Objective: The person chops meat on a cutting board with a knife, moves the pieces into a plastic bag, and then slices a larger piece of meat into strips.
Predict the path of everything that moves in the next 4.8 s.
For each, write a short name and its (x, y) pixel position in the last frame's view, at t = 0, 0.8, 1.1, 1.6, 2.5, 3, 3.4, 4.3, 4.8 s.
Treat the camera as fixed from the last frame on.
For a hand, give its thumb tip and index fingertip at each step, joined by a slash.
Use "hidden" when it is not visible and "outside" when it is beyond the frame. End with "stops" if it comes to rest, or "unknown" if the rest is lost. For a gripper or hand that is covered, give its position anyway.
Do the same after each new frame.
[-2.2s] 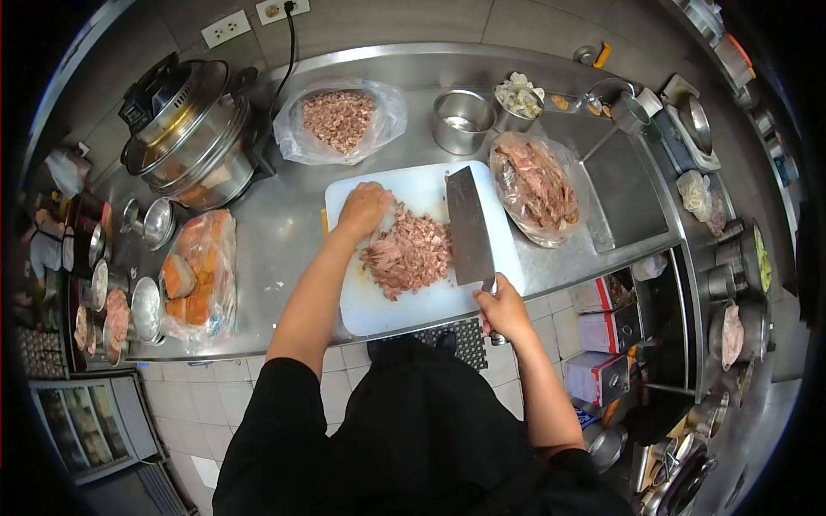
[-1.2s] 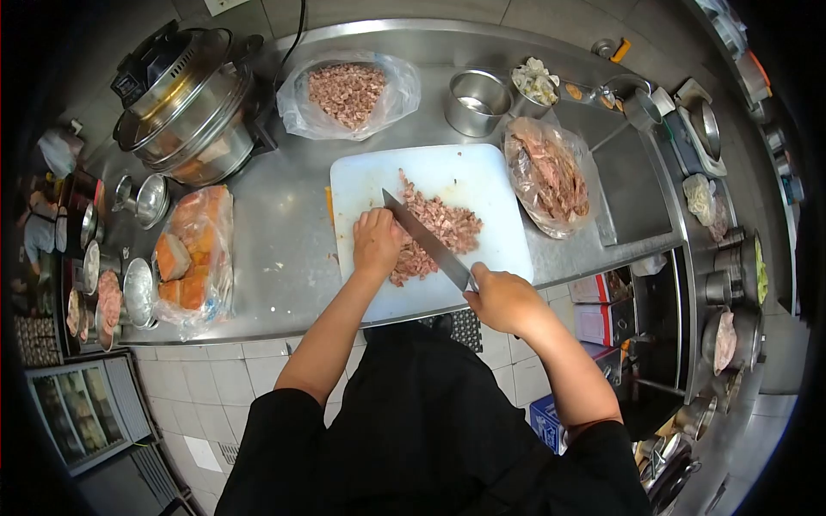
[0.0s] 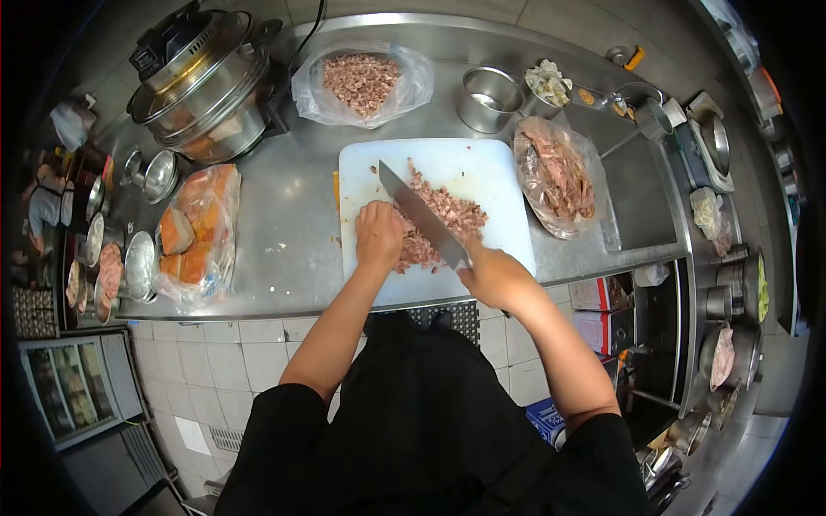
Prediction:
steel cleaver: (429, 223) (464, 213) (477, 214) (453, 220) (426, 242) (419, 240) (422, 242) (398, 216) (401, 217)
left hand: (394, 217)/(391, 210) (425, 241)/(398, 208) (437, 256)/(403, 210) (408, 223)/(387, 201) (400, 228)/(397, 216) (403, 230)/(399, 219) (400, 229)/(397, 219) (393, 229)/(389, 220) (394, 227)/(391, 218)
right hand: (464, 273)/(473, 260) (482, 265)/(485, 252) (493, 270)/(495, 265) (477, 281)/(484, 274) (449, 295)/(455, 284) (434, 289)/(441, 283) (432, 291)/(440, 284) (420, 265)/(426, 257) (411, 265)/(415, 258)

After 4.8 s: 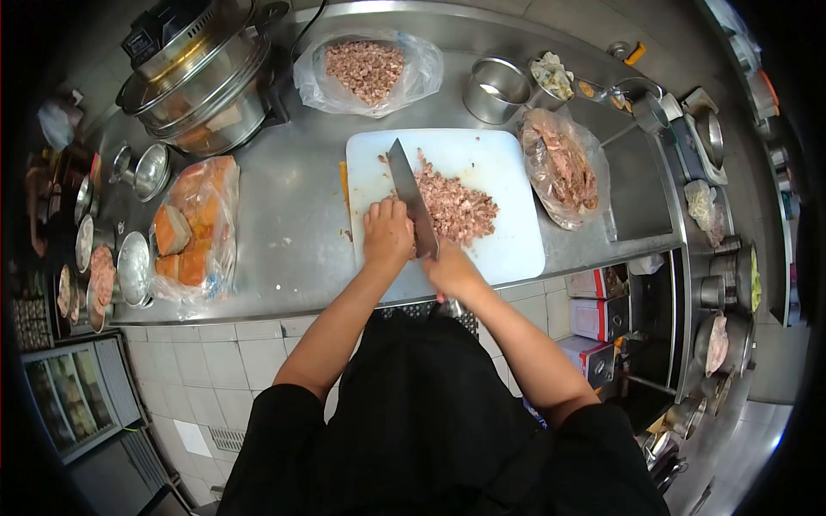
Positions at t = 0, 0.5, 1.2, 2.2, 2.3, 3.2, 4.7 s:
steel cleaver: (416, 209) (422, 232) (406, 216) (402, 239) (391, 220) (439, 186) (469, 277)
pile of chopped meat: (452, 206) (440, 204) (446, 209) (441, 224) (441, 224) (441, 224) (475, 204)
left hand: (406, 220)/(404, 210) (398, 221)/(397, 213) (395, 222)/(393, 218) (385, 237)/(383, 232) (388, 239)/(385, 235) (410, 267)/(383, 216) (474, 226)/(469, 203)
right hand: (428, 259)/(431, 251) (449, 281)/(451, 270) (428, 269)/(431, 260) (432, 288)/(435, 282) (416, 270)/(421, 265) (451, 248)/(452, 244) (471, 308)/(473, 309)

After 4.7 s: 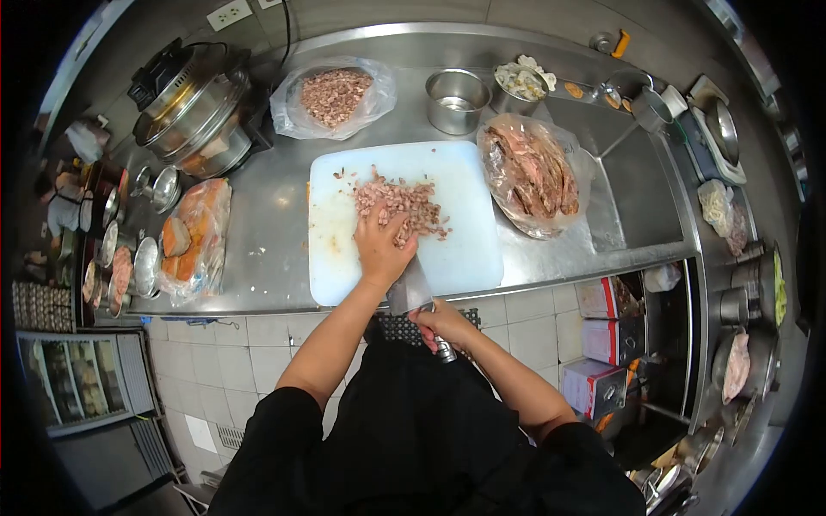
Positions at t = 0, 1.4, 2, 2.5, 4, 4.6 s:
steel cleaver: (410, 286) (479, 206) (407, 213) (474, 262) (453, 211) (363, 231)
pile of chopped meat: (396, 212) (392, 203) (387, 222) (412, 222) (325, 82) hidden
left hand: (415, 236)/(406, 212) (360, 163)/(361, 154) (353, 220)/(334, 202) (428, 244)/(417, 203) (330, 65)/(333, 65) (338, 242)/(313, 225)
right hand: (411, 317)/(415, 318) (491, 257)/(500, 250) (447, 251)/(446, 248) (476, 309)/(478, 309) (467, 258)/(478, 254) (410, 266)/(409, 258)

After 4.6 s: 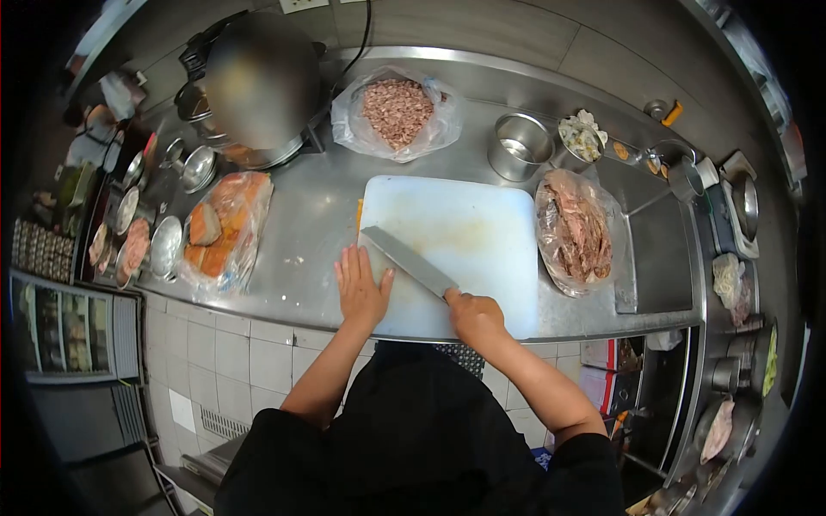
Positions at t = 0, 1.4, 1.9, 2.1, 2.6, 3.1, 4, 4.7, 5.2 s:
steel cleaver: (416, 266) (455, 218) (475, 266) (476, 267) (473, 267) (487, 268) (654, 291) (652, 289) (656, 296)
left hand: (387, 271)/(363, 248) (398, 68)/(393, 75) (438, 104)/(422, 86) (441, 120)/(443, 109) (407, 94)/(403, 92) (401, 85)/(403, 73) (572, 248)/(577, 248) (568, 238)/(578, 236) (577, 222)/(597, 220)
right hand: (457, 308)/(457, 300) (459, 272)/(463, 276) (471, 313)/(484, 316) (471, 315)/(484, 318) (474, 316)/(483, 317) (486, 319)/(492, 317) (637, 327)/(634, 328) stops

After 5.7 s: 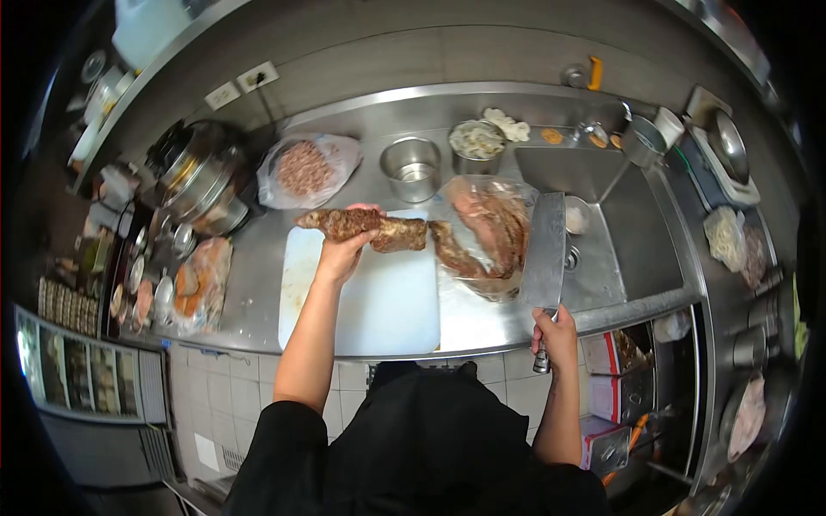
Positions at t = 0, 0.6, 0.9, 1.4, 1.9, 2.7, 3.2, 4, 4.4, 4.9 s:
steel cleaver: (545, 264) (378, 280) (322, 275) (281, 270) (310, 280) (416, 272) (412, 282) (417, 280) (385, 281) (360, 265)
long piece of cooked meat: (364, 228) (306, 292) (302, 285) (312, 274) (316, 276) (309, 288) (321, 293) (316, 280) stops
left hand: (377, 235)/(367, 208) (286, 304)/(278, 284) (290, 296)/(280, 279) (304, 283)/(290, 268) (309, 286)/(293, 271) (282, 299)/(255, 281) (281, 308)/(257, 284) (346, 275)/(347, 266) (348, 260)/(342, 261) (347, 262)/(344, 263)
right hand: (535, 311)/(537, 314) (391, 331)/(398, 333) (345, 327)/(359, 326) (327, 317)/(332, 305) (353, 325)/(359, 315) (424, 325)/(439, 321) (425, 327)/(438, 322) (430, 322)/(444, 314) (398, 325)/(412, 321) (372, 308)/(384, 305)

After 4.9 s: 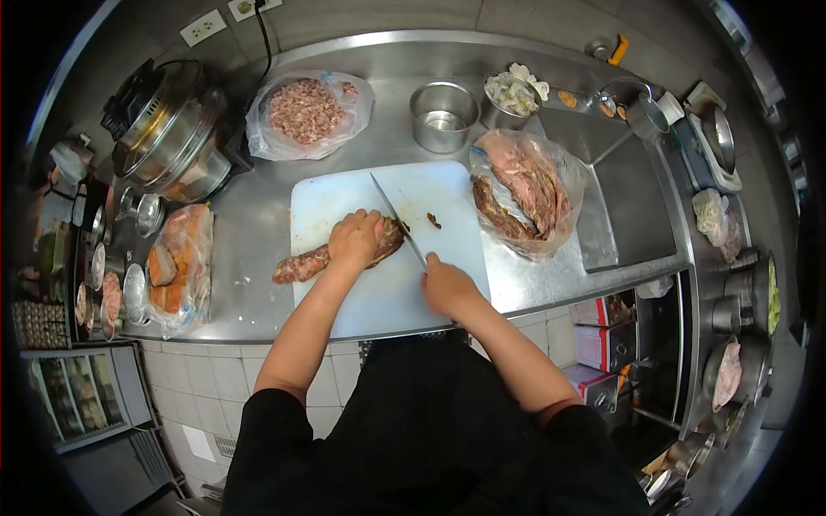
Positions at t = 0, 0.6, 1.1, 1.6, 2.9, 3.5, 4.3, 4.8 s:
steel cleaver: (403, 227) (503, 230) (498, 230) (432, 227) (456, 207) (448, 221) (452, 231) (425, 257)
long piece of cooked meat: (339, 253) (340, 259) (340, 259) (340, 259) (340, 259) (340, 259) (348, 237) (346, 234)
small dark meat scrap: (434, 221) (435, 221) (434, 247) (369, 400) hidden hidden hidden hidden
left hand: (380, 223)/(374, 223) (432, 232)/(428, 211) (432, 259)/(432, 252) (353, 393)/(358, 389) (307, 476)/(314, 471) (362, 314)/(349, 302) (375, 243)/(372, 230) (376, 245)/(373, 232)
right hand: (424, 277)/(433, 272) (514, 285)/(517, 281) (517, 280)/(518, 279) (465, 268)/(469, 251) (471, 231)/(475, 207) (470, 260)/(474, 250) (481, 280)/(489, 264) (471, 298)/(484, 289)

